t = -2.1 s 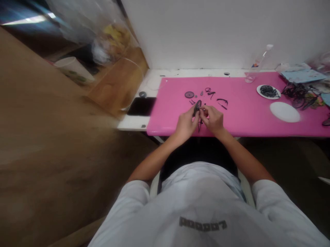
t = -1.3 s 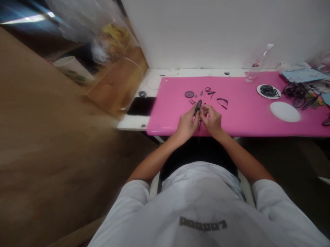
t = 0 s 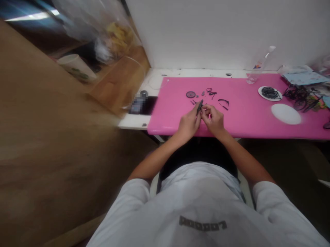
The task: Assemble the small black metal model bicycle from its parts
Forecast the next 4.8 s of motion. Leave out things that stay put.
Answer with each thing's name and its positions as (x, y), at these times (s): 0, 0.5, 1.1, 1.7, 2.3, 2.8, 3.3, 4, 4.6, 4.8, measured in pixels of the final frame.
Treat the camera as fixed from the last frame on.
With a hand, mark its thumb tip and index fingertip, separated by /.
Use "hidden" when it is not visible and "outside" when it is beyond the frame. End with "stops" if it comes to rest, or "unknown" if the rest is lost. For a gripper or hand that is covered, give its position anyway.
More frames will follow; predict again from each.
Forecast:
black model bicycle frame with wheel: (200, 110) (200, 111) (200, 111) (199, 111) (199, 109) (200, 109) (201, 109) (199, 107) (195, 104) (194, 103)
left hand: (200, 113)/(201, 101) (201, 113)/(202, 101) (201, 113)/(202, 103) (200, 113)/(201, 102) (199, 113)/(201, 101) (198, 113)/(201, 102) (198, 114)/(200, 102) (198, 111)/(200, 102) (191, 103)/(188, 98) (190, 103)/(187, 97)
right hand: (202, 110)/(201, 108) (202, 110)/(201, 109) (202, 110)/(201, 109) (202, 110)/(201, 109) (201, 109)/(201, 109) (201, 109)/(201, 109) (200, 109)/(201, 110) (204, 106)/(203, 106) (212, 102)/(209, 103) (210, 104)/(207, 106)

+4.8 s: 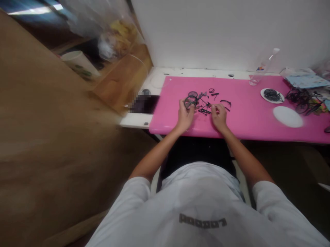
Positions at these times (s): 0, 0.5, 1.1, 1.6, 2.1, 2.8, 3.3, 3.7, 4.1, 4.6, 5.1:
black model bicycle frame with wheel: (196, 103) (198, 105) (198, 105) (199, 106) (197, 107) (200, 110) (200, 110) (200, 110) (200, 110) (201, 108) (204, 109)
left hand: (193, 103)/(190, 97) (194, 104)/(191, 98) (198, 105)/(192, 100) (200, 107)/(201, 109) (195, 113)/(195, 103) (197, 115)/(199, 106) (196, 116)/(200, 106) (197, 115)/(200, 106) (196, 115)/(200, 106) (200, 114)/(200, 105) (205, 113)/(203, 102)
right hand: (213, 105)/(209, 107) (216, 105)/(211, 111) (212, 105)/(210, 111) (211, 105)/(209, 108) (201, 114)/(200, 112) (201, 115)/(201, 116) (201, 115)/(201, 117) (201, 115)/(201, 117) (201, 116)/(201, 116) (203, 113)/(202, 113) (208, 110)/(206, 109)

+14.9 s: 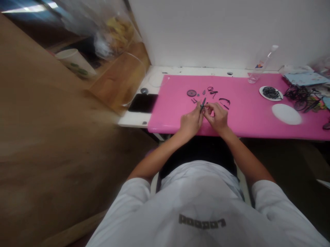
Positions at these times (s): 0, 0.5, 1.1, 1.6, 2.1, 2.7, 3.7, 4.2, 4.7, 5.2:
black model bicycle frame with wheel: (202, 107) (201, 105) (191, 106) (188, 104) (178, 105) (180, 106) stops
left hand: (203, 112)/(199, 101) (201, 110)/(200, 101) (190, 101)/(194, 102) (192, 102)/(190, 100) (180, 99)/(180, 100) stops
right hand: (205, 108)/(203, 108) (205, 107)/(204, 106) (217, 103)/(213, 102) (212, 110)/(208, 106) (211, 110)/(208, 108) stops

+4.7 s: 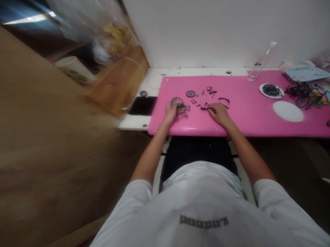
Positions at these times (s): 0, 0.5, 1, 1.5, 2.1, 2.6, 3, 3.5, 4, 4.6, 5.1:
small black bicycle rack piece: (213, 92) (213, 92) (213, 92) (213, 92) (213, 92) (212, 92) (211, 93) (213, 98) (213, 104) stops
left hand: (179, 100)/(178, 101) (180, 100)/(179, 101) (181, 101)/(179, 100) (180, 101)/(179, 100) (180, 101)/(179, 101) (181, 100)/(180, 100) (181, 100)/(180, 100) (181, 99)/(180, 100) (183, 102)/(179, 100) (180, 105)/(174, 97) (180, 107)/(177, 100)
right hand: (209, 110)/(206, 108) (209, 110)/(206, 108) (215, 105)/(214, 103) (216, 108)/(216, 104) (214, 105)/(216, 97) unknown

